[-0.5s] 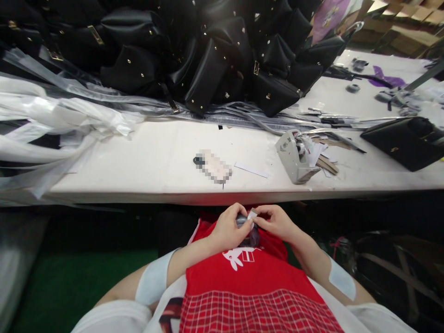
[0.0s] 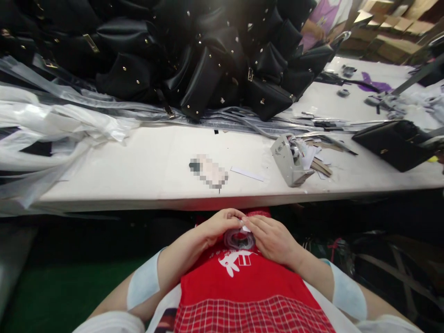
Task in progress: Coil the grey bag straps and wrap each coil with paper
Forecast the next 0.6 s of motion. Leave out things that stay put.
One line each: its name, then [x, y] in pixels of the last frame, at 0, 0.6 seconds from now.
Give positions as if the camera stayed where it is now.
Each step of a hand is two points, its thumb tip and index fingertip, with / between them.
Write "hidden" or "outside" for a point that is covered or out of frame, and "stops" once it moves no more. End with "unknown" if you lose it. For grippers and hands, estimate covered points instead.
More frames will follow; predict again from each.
grey bag strap: [239, 239] [249, 225]
right hand: [254, 239]/[240, 226] [305, 164]/[301, 170]

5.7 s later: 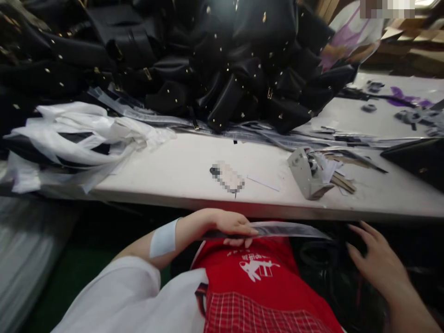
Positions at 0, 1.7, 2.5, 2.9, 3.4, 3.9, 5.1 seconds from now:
grey bag strap: [281, 229] [274, 202] [285, 206] [269, 202] [262, 199] [257, 170] [251, 165]
left hand: [262, 235]/[251, 254] [268, 196]/[268, 196] [280, 203]/[282, 223] [277, 207]/[270, 209] [259, 177]/[266, 200] [248, 155]/[265, 162] [241, 149]/[257, 159]
right hand: [327, 235]/[328, 220] [298, 204]/[292, 225] [289, 210]/[286, 197] [275, 227]/[273, 234] [289, 213]/[283, 219] [267, 213]/[264, 213] [266, 209]/[263, 207]

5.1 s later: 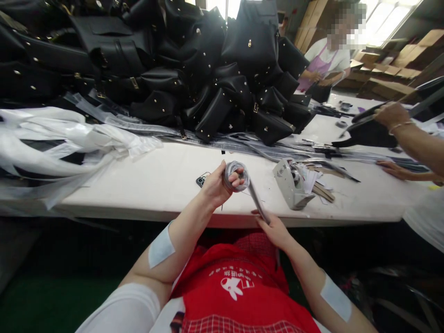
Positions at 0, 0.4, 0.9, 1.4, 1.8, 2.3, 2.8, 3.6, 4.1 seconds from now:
grey bag strap: [237, 177] [249, 208] [244, 212] [234, 255] [228, 261] [225, 256] stops
white paper strip: [251, 194] [251, 194] [251, 194] [251, 194] [251, 194] [244, 190] [244, 188] [243, 191] [259, 188]
left hand: [227, 161]/[243, 172] [254, 209]/[243, 218] [236, 190]/[243, 213] [232, 239]/[236, 242] [235, 245]/[238, 247] [231, 236]/[233, 242] [232, 237]/[233, 241] [234, 236]/[235, 242] [229, 235]/[233, 239]
right hand: [252, 222]/[250, 219] [261, 218]/[262, 220] [251, 211]/[243, 212] [237, 260]/[236, 254] [231, 252]/[233, 251] [253, 194]/[254, 196] [254, 192]/[254, 196] [254, 193]/[255, 198] [260, 192]/[258, 188]

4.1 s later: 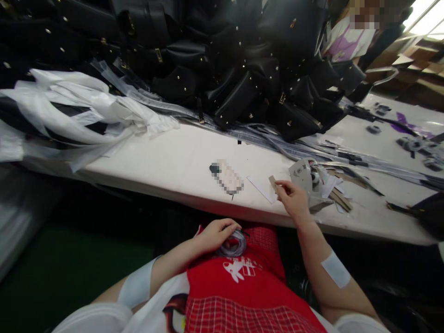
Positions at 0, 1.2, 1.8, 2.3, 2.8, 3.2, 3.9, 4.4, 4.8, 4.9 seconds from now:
grey bag strap: [233, 243] [232, 246] [236, 247] [236, 250] [239, 247] [233, 243] [258, 231] [262, 232] [253, 222] [250, 222]
white paper strip: [274, 185] hidden [246, 237] [243, 235] [244, 235] [238, 231] [256, 227] [260, 232] [255, 223] [253, 221]
left hand: [238, 226]/[240, 231] [238, 226]/[242, 231] [244, 241]/[243, 242] [242, 235]/[239, 239] [248, 243]/[241, 235] [244, 236]/[246, 230] [256, 227]/[253, 222] [258, 234]/[257, 226] [253, 227]/[252, 215] [250, 226]/[250, 213]
right hand: [275, 189]/[273, 185] [241, 239]/[242, 242] [246, 223]/[244, 237] [248, 234]/[244, 241] [244, 238]/[242, 239] [251, 241]/[238, 231] [330, 189]/[321, 196] [322, 213]/[318, 218] [259, 227]/[256, 234] [254, 227]/[253, 235]

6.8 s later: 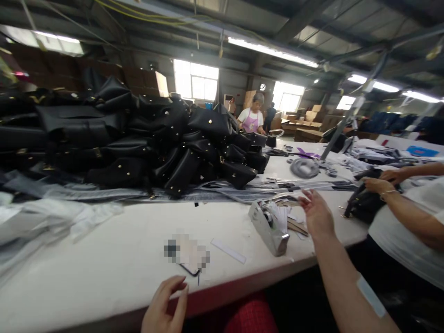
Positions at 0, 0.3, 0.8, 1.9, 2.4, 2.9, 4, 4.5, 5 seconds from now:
grey bag strap: hidden hidden [210, 201] [226, 281] outside outside [239, 310] [247, 300] [231, 269]
left hand: [185, 294]/[184, 283] [157, 269]/[152, 261] [156, 272]/[154, 266] [190, 276]/[189, 279] outside outside [220, 280]/[230, 328] [231, 304]/[227, 330] [221, 250]/[227, 248]
right hand: [307, 195]/[299, 194] [239, 221]/[239, 219] [216, 210]/[216, 212] unknown

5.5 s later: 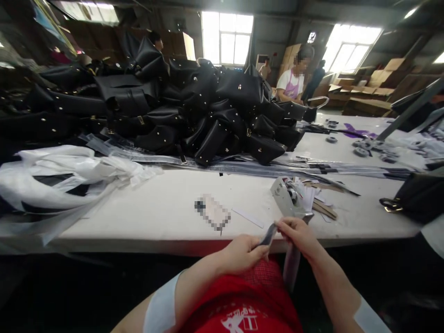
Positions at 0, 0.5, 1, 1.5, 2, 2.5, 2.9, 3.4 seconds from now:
grey bag strap: [271, 234] [246, 238] [238, 231] [249, 240] [222, 207] [236, 231] [228, 210] [243, 233]
left hand: [268, 250]/[265, 266] [251, 243]/[251, 238] [231, 216]/[244, 218] [238, 217]/[247, 249] [223, 207]/[231, 205] [227, 206]/[237, 232] [232, 212]/[235, 211] [237, 218]/[243, 247]
right hand: [277, 223]/[280, 233] [255, 269]/[254, 288] [240, 283]/[238, 290] [269, 251]/[263, 249] [259, 277]/[252, 287] [267, 256]/[262, 256] [257, 269]/[249, 282] [260, 234]/[260, 244]

